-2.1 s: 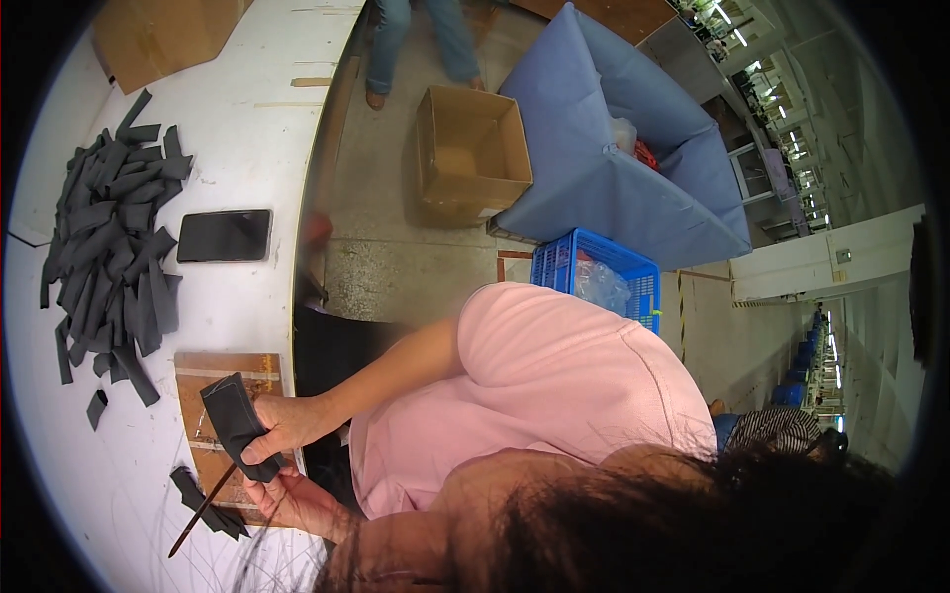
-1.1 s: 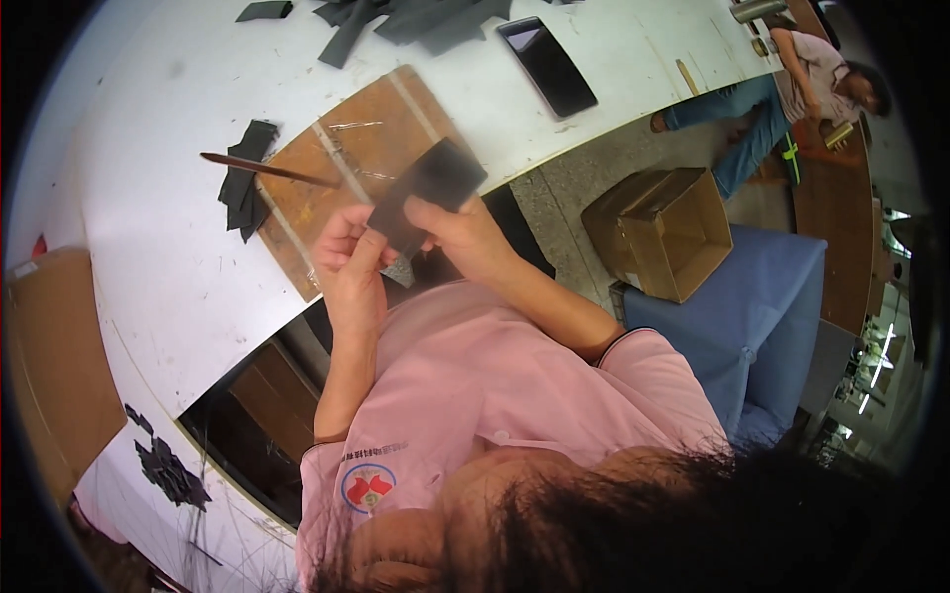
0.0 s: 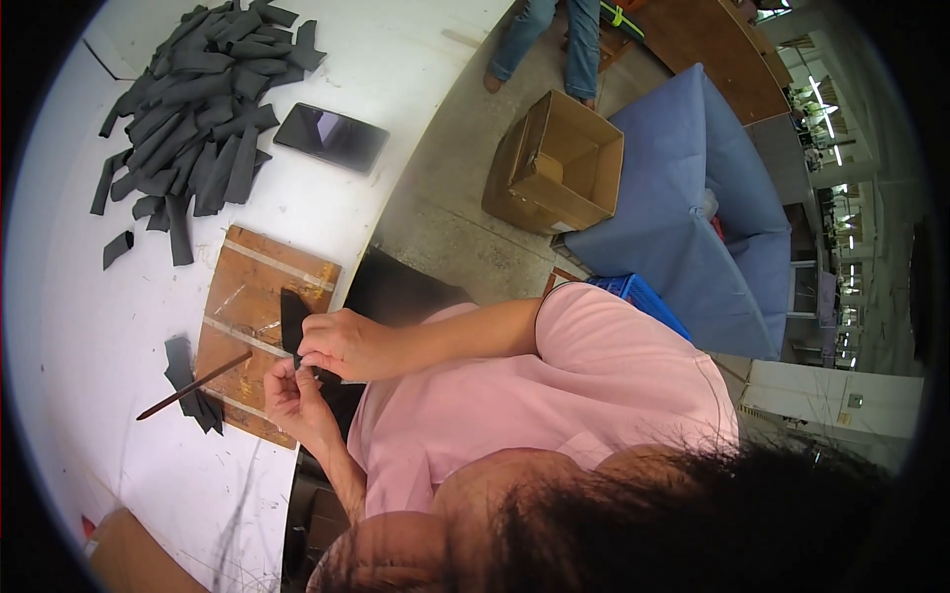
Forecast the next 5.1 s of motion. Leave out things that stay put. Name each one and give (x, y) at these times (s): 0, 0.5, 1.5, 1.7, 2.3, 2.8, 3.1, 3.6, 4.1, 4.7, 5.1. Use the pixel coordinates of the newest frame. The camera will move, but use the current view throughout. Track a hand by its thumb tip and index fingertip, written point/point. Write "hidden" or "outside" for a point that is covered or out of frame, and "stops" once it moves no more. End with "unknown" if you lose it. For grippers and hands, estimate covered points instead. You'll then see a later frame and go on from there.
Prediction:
dark gray fabric sleeve: (295, 323) (298, 330) (292, 360) (299, 338) (296, 373) (273, 381) (252, 380) (182, 448) (167, 419) (160, 372) (188, 376)
left hand: (301, 365)/(297, 363) (298, 374)/(289, 376) (309, 383)/(301, 373) (304, 368)/(297, 365) (331, 410)/(280, 363) (296, 389)/(263, 386) (268, 393)/(258, 397) (162, 469)/(137, 411) (151, 430)/(125, 389) (158, 385)/(135, 370) (187, 405)/(165, 372)
right hand: (308, 366)/(309, 354) (323, 365)/(324, 358) (315, 377)/(331, 377) (316, 370)/(326, 371) (316, 371)/(325, 370) (283, 374)/(283, 369) (264, 373)/(269, 370) (153, 405)/(171, 400) (150, 385)/(170, 388) (157, 360)/(177, 362) (178, 366)/(198, 368)

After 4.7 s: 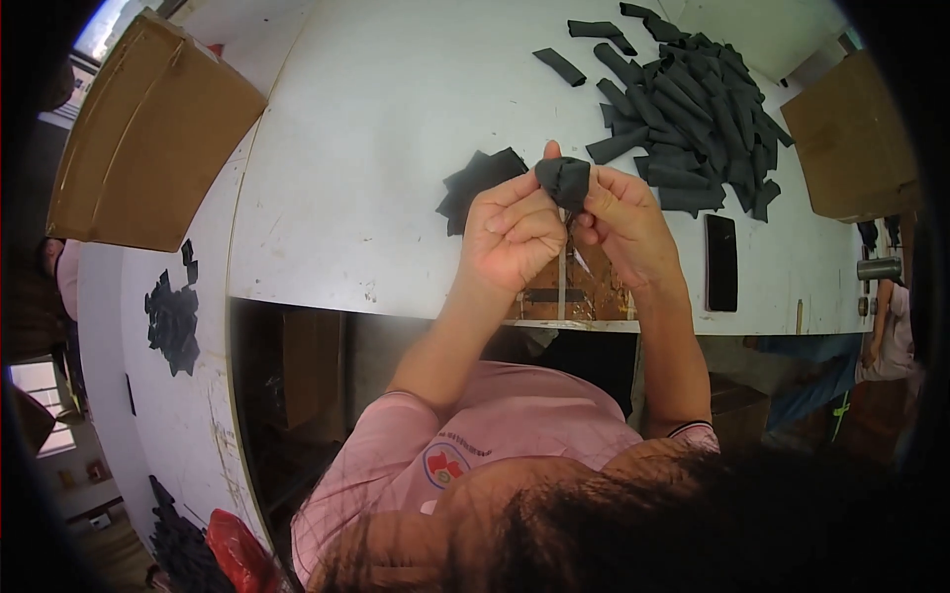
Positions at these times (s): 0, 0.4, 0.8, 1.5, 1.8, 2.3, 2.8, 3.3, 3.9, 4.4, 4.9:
dark gray fabric sleeve: (563, 181) (567, 216) (554, 224) (533, 190) (545, 196) (565, 210) (542, 203) hidden hidden hidden hidden
dark gray fabric sleeve: hidden hidden hidden hidden hidden hidden hidden (477, 190) (474, 189) (476, 207) (529, 340)
left hand: (534, 173)/(553, 147) (538, 217)/(559, 185) (538, 223)/(551, 208) (519, 200)/(525, 187) (566, 210)/(569, 195) (569, 202)/(578, 190) (520, 183)/(535, 168) (452, 167)/(464, 154) (451, 193)/(459, 184) (426, 214)/(441, 216) (500, 298)/(511, 300)
right hand: (582, 181)/(584, 205) (574, 204)/(575, 226) (562, 215)/(558, 233) (553, 231)/(571, 215) (557, 237)/(569, 224) (554, 235)/(565, 233) (537, 237)/(564, 249) (683, 120)/(636, 131) (600, 247)/(603, 248) (600, 252)/(604, 254) (527, 328)/(529, 316)

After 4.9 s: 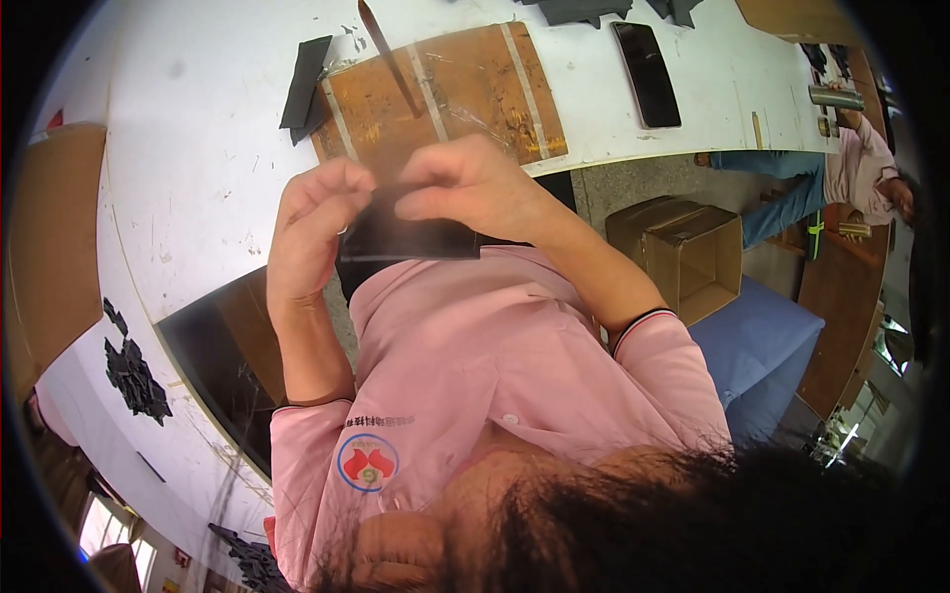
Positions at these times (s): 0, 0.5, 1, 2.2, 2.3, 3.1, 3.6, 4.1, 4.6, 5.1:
dark gray fabric sleeve: (413, 230) (424, 222) (399, 159) (405, 132) (372, 160) (466, 128) (557, 201) (563, 179) (567, 236) (512, 215)
left hand: (359, 194)/(374, 190) (371, 193)/(384, 184) (392, 173)/(392, 167) (367, 155)/(363, 122) (337, 138)/(317, 125) (453, 112)/(475, 97) (525, 191)/(534, 173) (523, 172)/(519, 155) (573, 247)/(591, 235) (484, 185)/(514, 121)
right hand: (406, 215)/(407, 199) (439, 204)/(442, 203) (439, 156)/(453, 119) (394, 166)/(394, 168) (379, 157)/(379, 167) (475, 137)/(489, 132) (560, 205)/(565, 208) (558, 200)/(559, 201) (566, 209)/(547, 217) (524, 161)/(523, 183)

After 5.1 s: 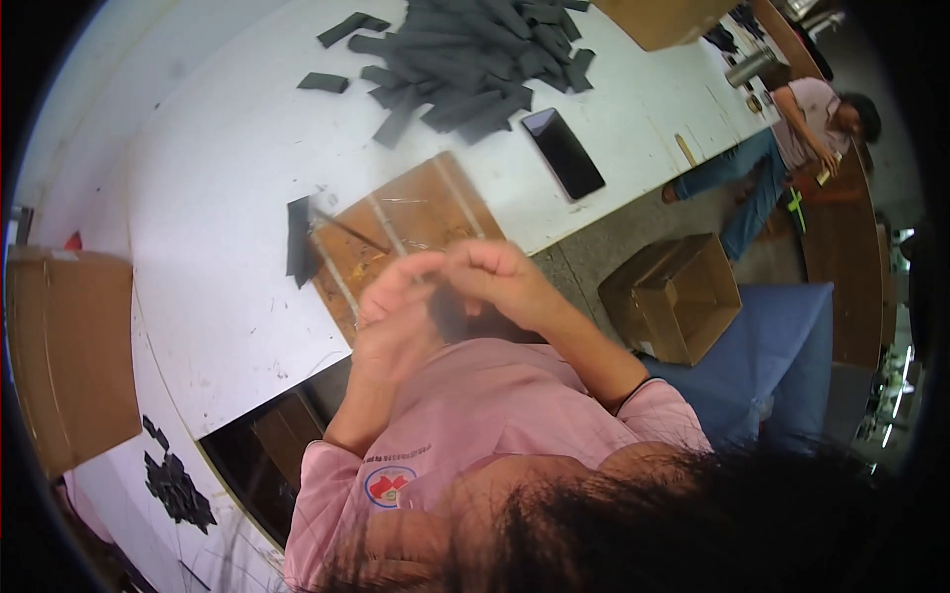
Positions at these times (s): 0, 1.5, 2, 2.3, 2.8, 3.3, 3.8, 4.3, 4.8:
dark gray fabric sleeve: (448, 311) (346, 227) (348, 218) (302, 224) (359, 208) (315, 225) (329, 228) (341, 231) (281, 195)
left hand: (419, 296)/(435, 246) (335, 238)/(335, 212) (327, 225)/(319, 196) (292, 234)/(294, 226) (372, 217)/(368, 205) (273, 238)/(282, 219) (277, 223)/(288, 212) (297, 230)/(307, 222) (272, 233)/(278, 228)
right hand: (451, 271)/(459, 287) (352, 214)/(365, 230) (360, 204)/(366, 214) (353, 241)/(363, 209) (363, 242)/(376, 229) (352, 244)/(371, 228) (354, 242)/(376, 229) (365, 245)/(385, 235) (339, 199)/(366, 186)

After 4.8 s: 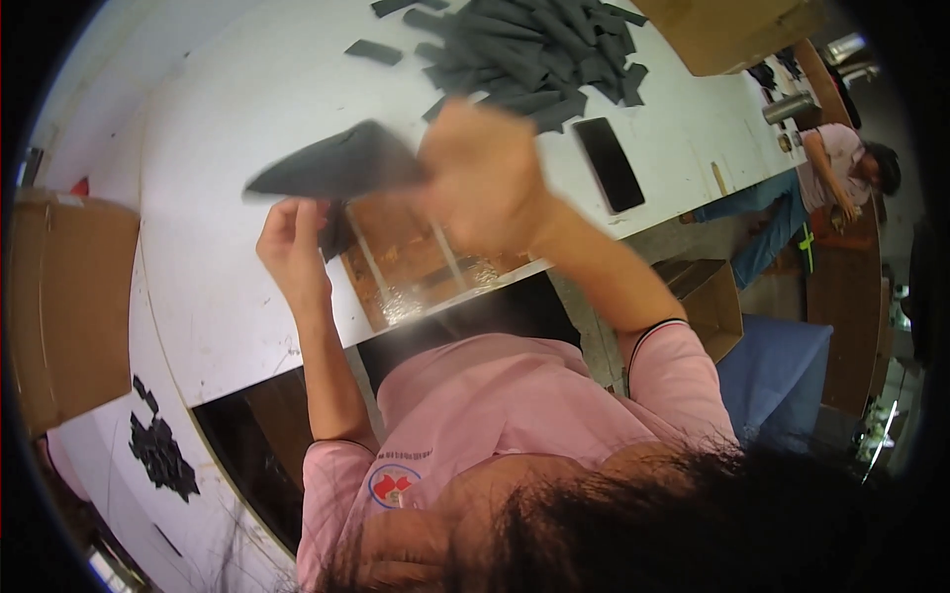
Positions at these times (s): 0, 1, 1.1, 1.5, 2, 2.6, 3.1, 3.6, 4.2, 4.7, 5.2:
dark gray fabric sleeve: (335, 230) (306, 206) (296, 217) (404, 319) (452, 324) (428, 264) (421, 258) (413, 251) (417, 282) (417, 275) (410, 302)
left hand: (308, 202)/(314, 198) (305, 233)/(304, 233) (289, 242)/(293, 243) (384, 318)/(385, 316) (418, 318)/(420, 300) (427, 279)/(427, 275) (425, 273)/(424, 268) (408, 284)/(409, 258) (406, 281)/(394, 251) (415, 265)/(410, 252) (406, 284)/(421, 252)
right hand: (409, 179)/(441, 170) (500, 197)/(505, 193) (501, 198)/(506, 194) (429, 303)/(428, 267) (450, 302)/(452, 297) (441, 282)/(442, 267) (440, 270)/(442, 264) (434, 270)/(435, 264) (427, 262)/(427, 277) (431, 260)/(435, 264) (426, 269)/(428, 278)

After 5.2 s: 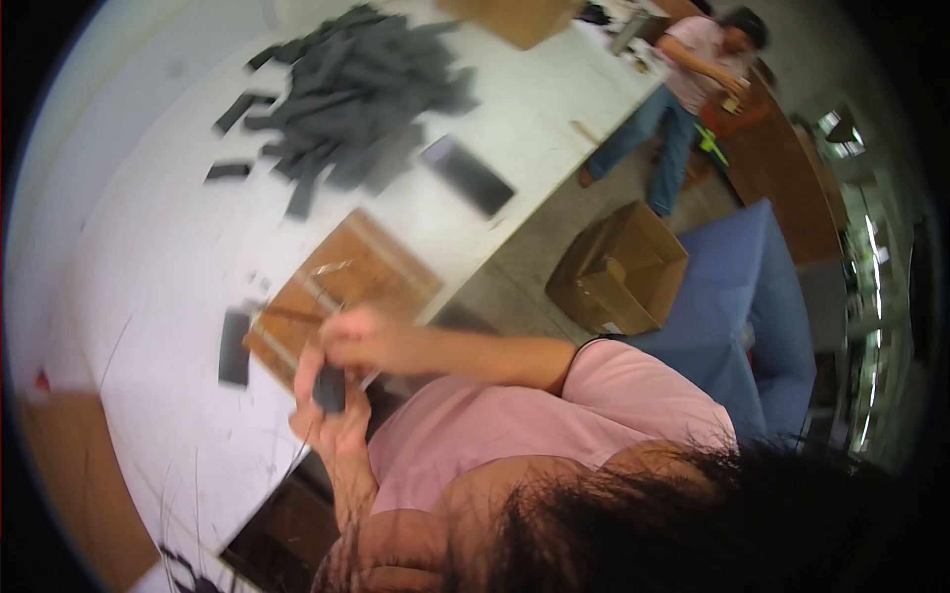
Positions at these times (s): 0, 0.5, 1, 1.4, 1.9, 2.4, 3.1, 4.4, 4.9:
dark gray fabric sleeve: (330, 387) (274, 303) (269, 304) (269, 306) (284, 291) (264, 320) (240, 322) (271, 301) (287, 293)
left hand: (317, 373)/(321, 340) (254, 314)/(260, 287) (251, 321)/(251, 294) (244, 317)/(244, 289) (259, 317)/(245, 287) (243, 331)/(241, 306) (233, 344)/(233, 340) (274, 307)/(269, 291) (296, 299)/(293, 289)
right hand: (326, 354)/(333, 360) (279, 279)/(291, 296) (267, 283)/(284, 298) (266, 284)/(275, 297) (256, 279)/(271, 290) (265, 298)/(282, 306) (283, 320)/(303, 298) (295, 323)/(299, 306) (300, 316)/(316, 313)

